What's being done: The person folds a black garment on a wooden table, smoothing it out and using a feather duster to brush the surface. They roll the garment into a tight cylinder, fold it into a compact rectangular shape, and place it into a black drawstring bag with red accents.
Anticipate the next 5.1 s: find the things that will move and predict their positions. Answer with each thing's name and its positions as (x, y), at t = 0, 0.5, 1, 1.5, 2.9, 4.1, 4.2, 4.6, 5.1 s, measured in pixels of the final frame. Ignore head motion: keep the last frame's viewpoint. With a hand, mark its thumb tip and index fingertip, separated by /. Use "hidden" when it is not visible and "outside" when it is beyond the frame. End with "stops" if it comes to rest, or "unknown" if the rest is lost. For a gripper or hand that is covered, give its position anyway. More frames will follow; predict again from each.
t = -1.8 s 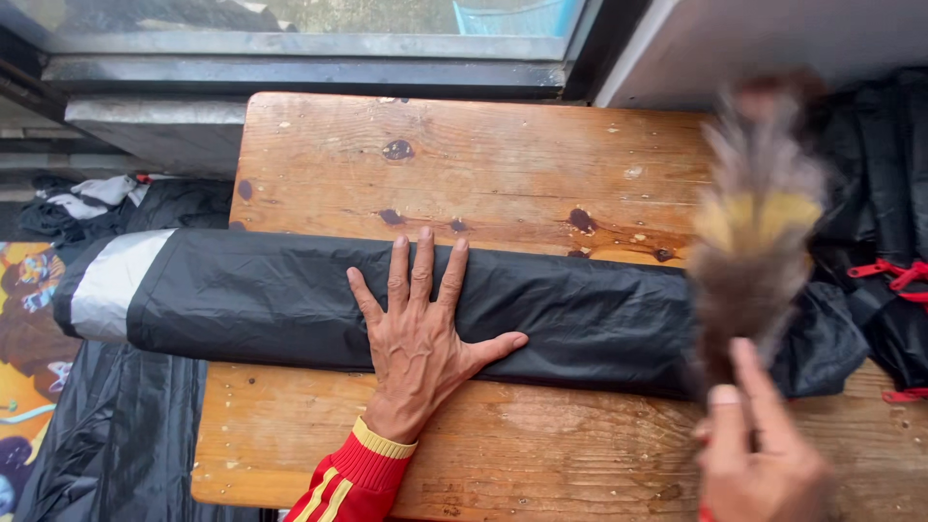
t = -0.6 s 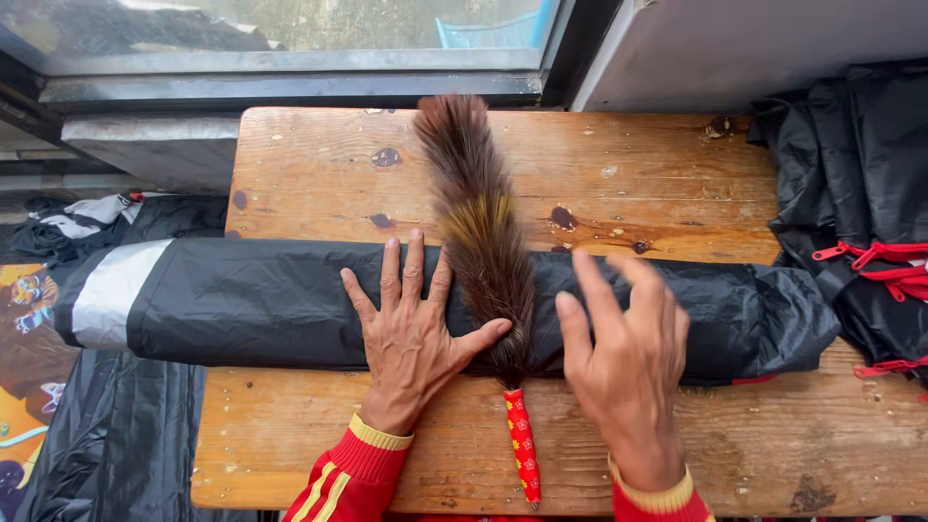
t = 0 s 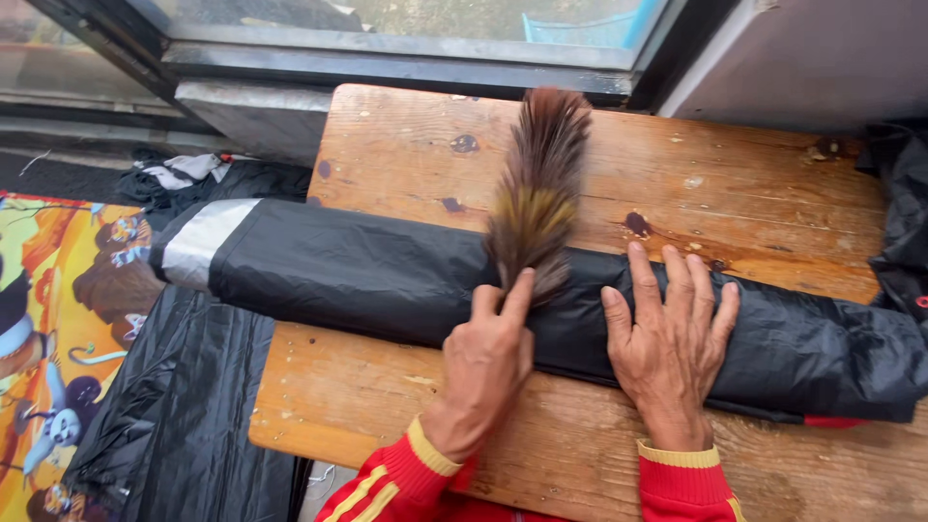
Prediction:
feather duster with red handle: (525, 254) (271, 291) (490, 302) (282, 312) (514, 171) stops
left hand: (520, 329)/(527, 270) (283, 334)/(290, 294) (460, 371)/(471, 312) (291, 356)/(302, 342) (568, 348)/(580, 280) (577, 408)/(566, 303) stops
right hand: (607, 292)/(638, 247) (606, 294)/(634, 253) (607, 296)/(633, 255) (610, 297)/(637, 255) (768, 326)/(815, 288) (815, 383)/(875, 368) (802, 386)/(863, 405) (847, 422)/(862, 420) (749, 405)/(785, 391)

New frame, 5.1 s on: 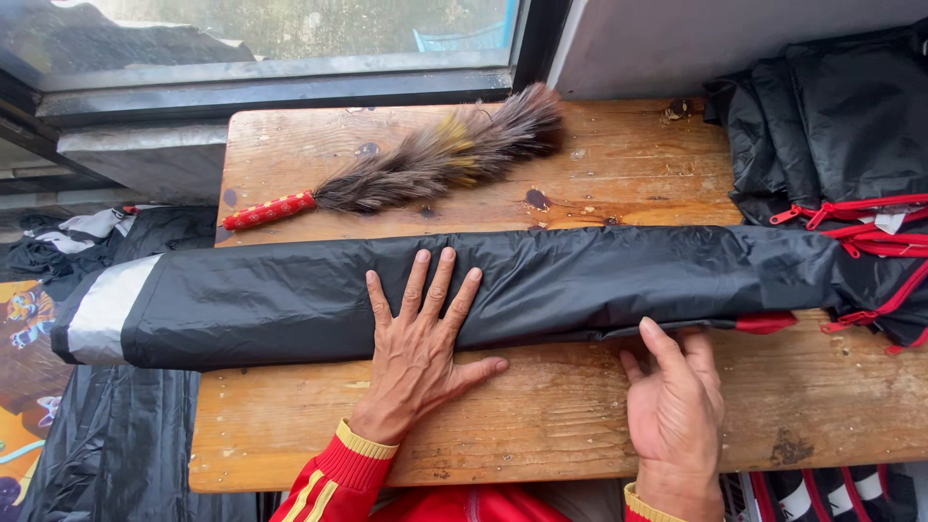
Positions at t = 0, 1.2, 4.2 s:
black garment with silver stripe: (450, 293) (462, 290) (407, 283)
left hand: (509, 366)/(479, 271) (504, 365)/(473, 271) outside/(542, 446)
right hand: (646, 329)/(672, 311) (773, 309)/(745, 254) (258, 362)/(262, 297)

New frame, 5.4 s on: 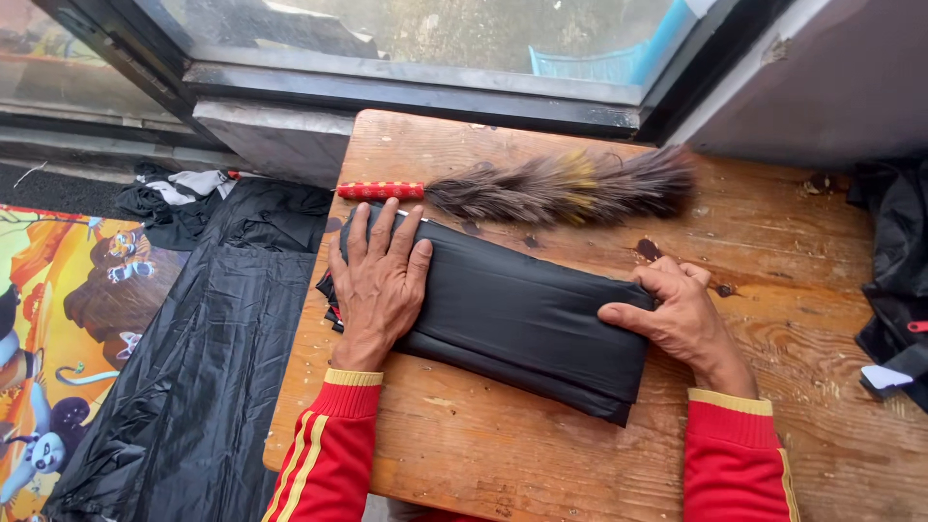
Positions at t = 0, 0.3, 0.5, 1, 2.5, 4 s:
feather duster with red handle: (529, 191) (529, 191) (529, 191) (529, 191) (529, 191) (535, 155)
black garment with silver stripe: (493, 312) (493, 313) (498, 316) (500, 314) (626, 342) (630, 296)
left hand: (427, 245)/(419, 210) (430, 246)/(421, 210) (433, 248)/(424, 212) (442, 257)/(428, 220) (583, 379)/(596, 312) (495, 283)/(488, 266)
right hand: (604, 311)/(617, 298) (595, 294)/(615, 267) (584, 295)/(621, 277) (532, 322)/(564, 269) (614, 301)/(674, 255) (483, 153)/(509, 172)

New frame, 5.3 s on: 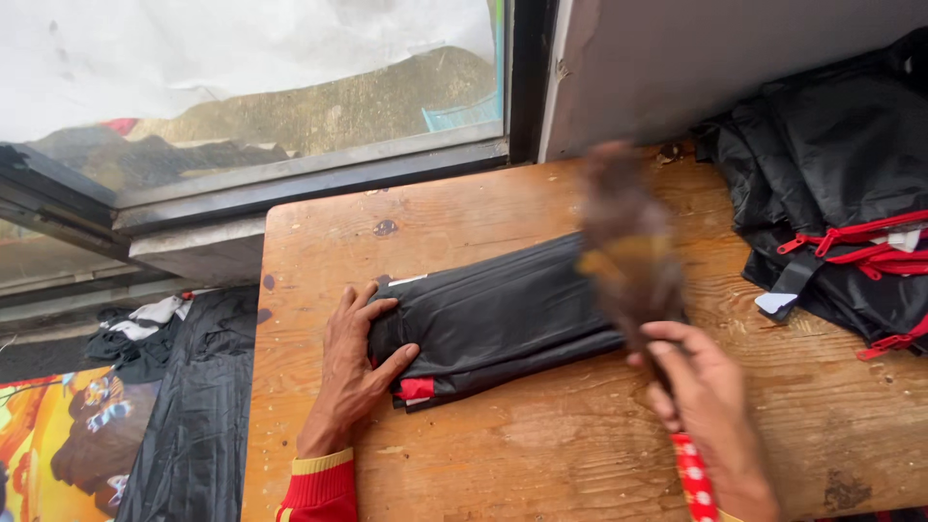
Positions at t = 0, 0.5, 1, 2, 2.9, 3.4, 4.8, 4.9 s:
feather duster with red handle: (638, 297) (510, 358) (714, 258) (723, 277) stops
black garment with silver stripe: (522, 316) (537, 314) (524, 343) (504, 327) (509, 374) (522, 359) (555, 380) (559, 383)
left hand: (411, 352)/(390, 305) (419, 356)/(398, 290) (443, 418)/(395, 377) (493, 472)/(435, 419) (460, 461)/(492, 441) (497, 464)/(482, 410) (554, 448)/(508, 441) (556, 452)/(503, 444)
right hand: (652, 351)/(642, 335) (559, 419)/(543, 380) (743, 318)/(723, 287) outside/(480, 421) (522, 496)/(508, 449) (535, 474)/(538, 428) (488, 332)/(516, 266) (495, 333)/(523, 267)

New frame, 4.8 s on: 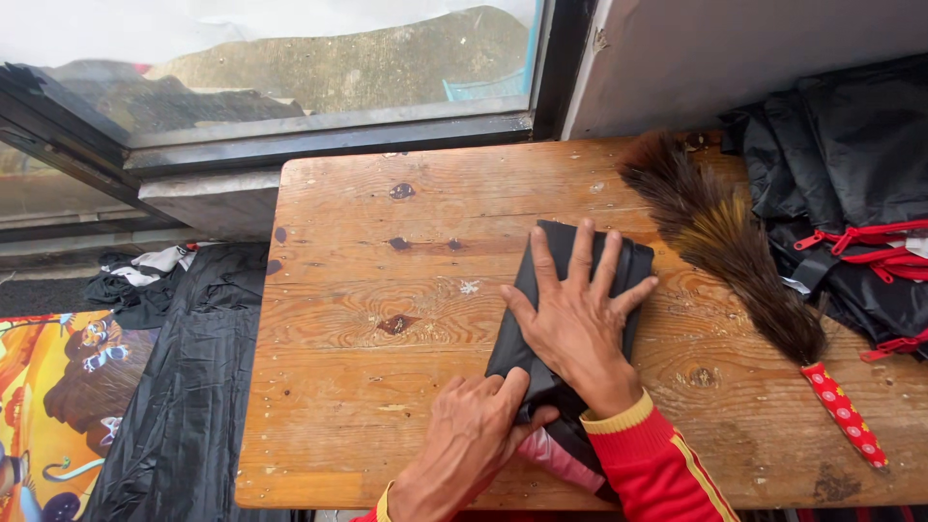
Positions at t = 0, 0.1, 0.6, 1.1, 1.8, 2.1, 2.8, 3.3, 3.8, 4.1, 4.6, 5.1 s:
black garment with silver stripe: (566, 348) (568, 351) (569, 347) (568, 350) (571, 345) (574, 342) (576, 338) (591, 322) (592, 318) (586, 305) (563, 314) (521, 352)
left hand: (558, 413)/(512, 403) (559, 418)/(507, 405) (543, 402)/(503, 393) (519, 378)/(498, 390) (526, 372)/(496, 391) (543, 361)/(533, 331) (632, 329)/(668, 287) (525, 365)/(559, 271) (569, 313)/(533, 291) (577, 287)/(539, 284) (521, 284)/(488, 261) (523, 352)/(513, 305)
right hand: (502, 296)/(537, 232) (508, 298)/(543, 234) (508, 301)/(541, 237) (517, 300)/(541, 242) (565, 464)/(541, 421) (572, 443)/(546, 415) (582, 422)/(556, 381) (594, 352)/(575, 332) (603, 303)/(588, 306) (589, 316)/(631, 266) (554, 297)/(590, 263) (565, 324)/(566, 322)

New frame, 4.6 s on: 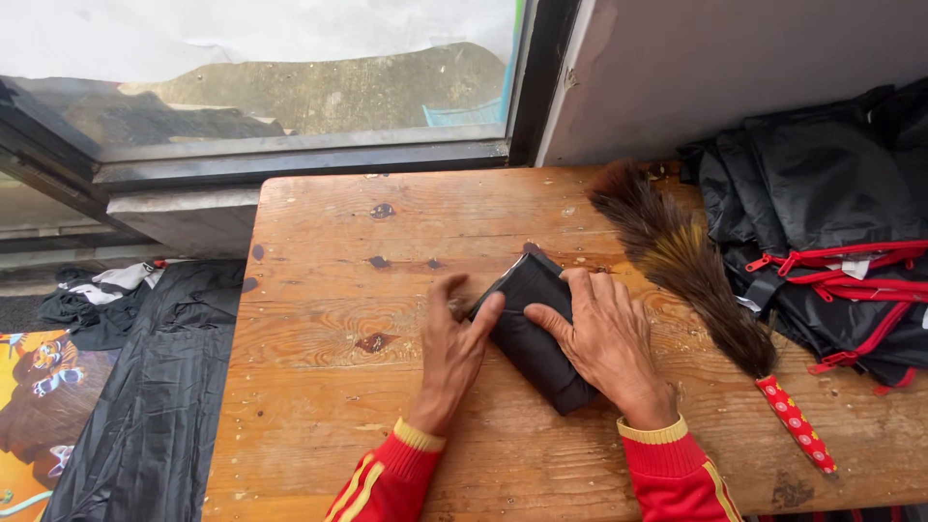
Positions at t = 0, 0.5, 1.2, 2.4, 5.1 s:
black garment with silver stripe: (539, 331) (500, 367) (485, 308) (486, 307) (701, 371)
black bag with red zipper: (826, 186) (826, 186) (826, 186) hidden (726, 242)
left hand: (500, 301)/(468, 280) (503, 367)/(493, 323) (481, 257)/(474, 259) (457, 251)/(471, 262) (683, 302)/(693, 305)
right hand: (531, 314)/(564, 282) (542, 340)/(543, 338) (537, 249)/(530, 281) (543, 252)/(525, 282) (689, 409)/(697, 368)

